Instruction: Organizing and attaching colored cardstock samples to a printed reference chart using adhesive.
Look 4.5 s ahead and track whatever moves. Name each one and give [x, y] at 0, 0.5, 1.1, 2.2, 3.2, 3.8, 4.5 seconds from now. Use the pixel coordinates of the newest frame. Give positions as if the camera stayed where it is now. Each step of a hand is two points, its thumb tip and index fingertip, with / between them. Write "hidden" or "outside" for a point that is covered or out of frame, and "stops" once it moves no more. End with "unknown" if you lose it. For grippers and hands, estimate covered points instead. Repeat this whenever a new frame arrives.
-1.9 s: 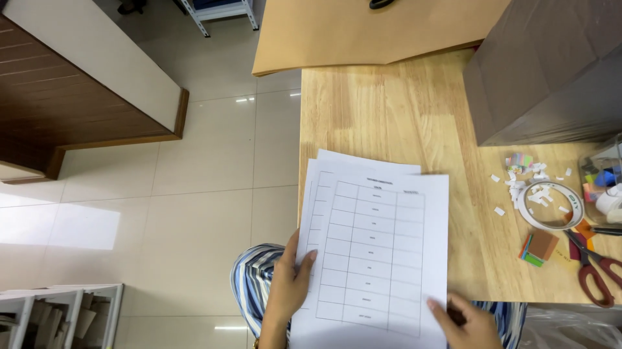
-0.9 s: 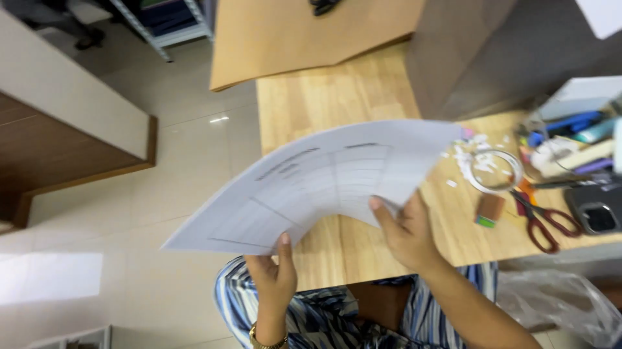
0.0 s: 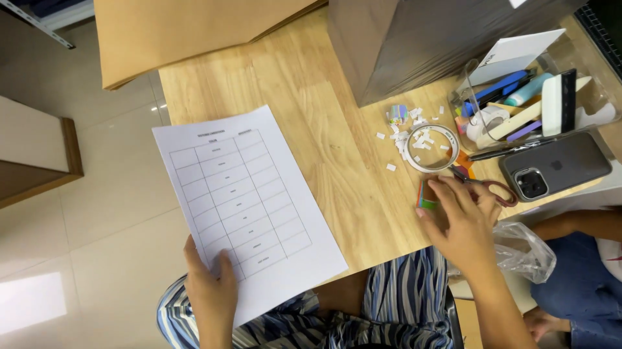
printed cardstock chart sheet (first row dark blue shade): [248, 213] [256, 211] [247, 228] [277, 196] [132, 196] [132, 196] hidden
printed cardstock chart sheet (first row acqua): hidden hidden hidden [184, 250] [282, 230] [317, 217] [309, 215]
printed cardstock chart sheet (first row light pink): hidden hidden [167, 205] hidden [195, 243] [239, 254] [221, 245]
stack of colored cardstock swatches: [428, 196] [410, 223] [406, 220] [406, 220] [406, 220] [413, 229] [420, 239]
brown cardstock swatch: [412, 205] [408, 212] [404, 216] [404, 216] [404, 216] hidden hidden
left hand: [222, 253]/[192, 236] [223, 253]/[184, 231] [218, 278]/[214, 264] [141, 316]/[135, 306] [229, 281]/[217, 266] [217, 268]/[172, 256] [411, 337]/[415, 306]
right hand: [420, 210]/[431, 184] [405, 238]/[409, 215] [317, 256]/[337, 202] [372, 203]/[378, 193] [348, 221]/[356, 217] [381, 195]/[385, 180] [421, 246]/[400, 224]

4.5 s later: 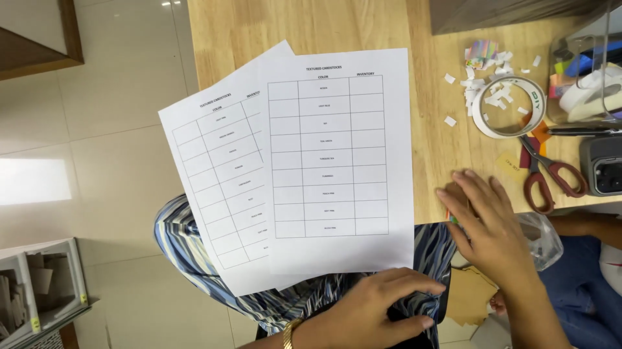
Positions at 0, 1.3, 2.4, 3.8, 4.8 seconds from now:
printed cardstock chart sheet (first row acqua): [338, 163] [338, 163] [338, 163] [400, 140] [427, 126]
printed cardstock chart sheet (first row light pink): [233, 179] [233, 179] [233, 179] [233, 179] [178, 154]
stack of colored cardstock swatches: [457, 213] [384, 238] [341, 237] hidden [112, 222]
brown cardstock swatch: hidden [420, 236] [460, 185] stops
left hand: [428, 315]/[439, 285] [398, 243]/[402, 230] [347, 236]/[350, 228] [179, 236]/[185, 240] [137, 202]/[139, 209]
right hand: [451, 219]/[439, 192] [417, 236]/[420, 235] [461, 222]/[454, 216] [491, 211]/[494, 209] [512, 215]/[516, 226]

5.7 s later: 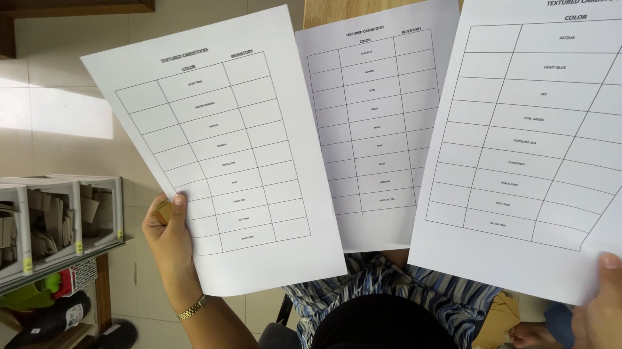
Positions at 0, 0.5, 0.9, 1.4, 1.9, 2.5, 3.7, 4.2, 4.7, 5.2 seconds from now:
printed cardstock chart sheet (first row acqua): [535, 136] [530, 138] [504, 118] [431, 117] [475, 118] [522, 108] [415, 146] stops
printed cardstock chart sheet (first row light pink): [222, 155] [253, 149] [290, 135] [314, 132] [538, 106] stops
stack of colored cardstock swatches: [163, 210] [185, 198] [221, 183] [265, 170] [264, 176] [262, 182] [375, 172] [424, 166] [484, 158] hidden
roll of white adhesive tape: outside outside outside outside outside hidden outside [468, 175] [491, 125] [499, 10]
left hand: [181, 191]/[187, 200] [203, 183]/[211, 186] [236, 166]/[241, 166] [285, 154]/[285, 171] [265, 167]/[279, 166] [262, 176]/[266, 158] [385, 171]/[390, 158] [457, 181]/[459, 196] [519, 164]/[482, 167] [507, 55]/[504, 36]
right hand: [609, 254]/[592, 241] [606, 252]/[561, 256] [573, 238]/[580, 238] [478, 224]/[491, 206] [511, 228]/[529, 215] [573, 227]/[603, 209] outside [496, 213]/[502, 205] outside outside

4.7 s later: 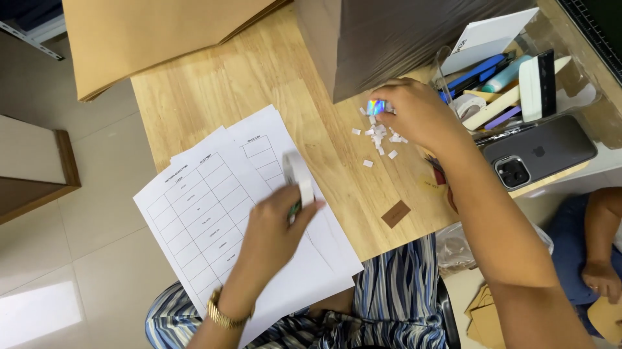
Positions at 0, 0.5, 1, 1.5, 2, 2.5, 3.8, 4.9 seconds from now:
stack of colored cardstock swatches: [294, 208] hidden hidden hidden hidden hidden hidden [374, 139]
roll of white adhesive tape: [298, 181] [289, 102] [284, 104] stops
pile of white paper scraps: [381, 136] [381, 136] [366, 135] [348, 167] [329, 202] [325, 192] [327, 206] [329, 208]
small iridescent scrap: [377, 107] [395, 98] [372, 129] [350, 159] [329, 186] [319, 203] [310, 227] [310, 227]
left hand: [319, 201]/[299, 214] [307, 126]/[297, 117] [353, 263]/[343, 218] [313, 279]/[294, 227] [302, 268]/[282, 223] [300, 264]/[281, 223] [278, 197]/[292, 186] [249, 237]/[260, 199]
right hand: [383, 112]/[371, 97] [394, 109]/[388, 85] [350, 138]/[360, 101] [300, 202]/[302, 157] [357, 155]/[370, 120] [321, 194]/[316, 157] [334, 256]/[321, 211] [313, 254]/[310, 183]

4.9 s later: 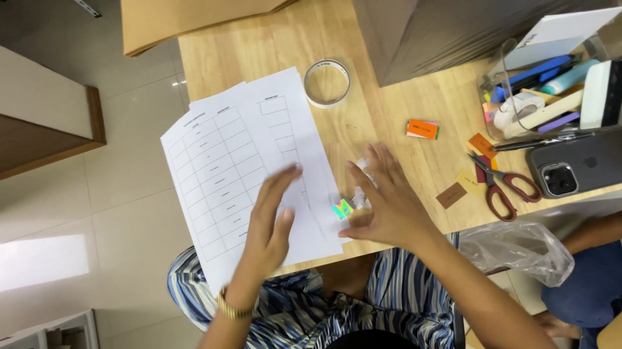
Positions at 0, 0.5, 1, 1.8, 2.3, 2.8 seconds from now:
pile of white paper scraps: [362, 192] hidden hidden [374, 255] [390, 249] [343, 275]
left hand: [293, 206]/[303, 171] [305, 303]/[330, 292] [392, 231]/[394, 223] [396, 228]/[400, 235] [380, 216]/[396, 225] [343, 255]/[343, 272]
right hand: [339, 235]/[347, 164] [350, 179]/[344, 154] [430, 259]/[445, 238] [371, 243]/[367, 224] [396, 256]/[389, 240] [405, 250]/[400, 240]

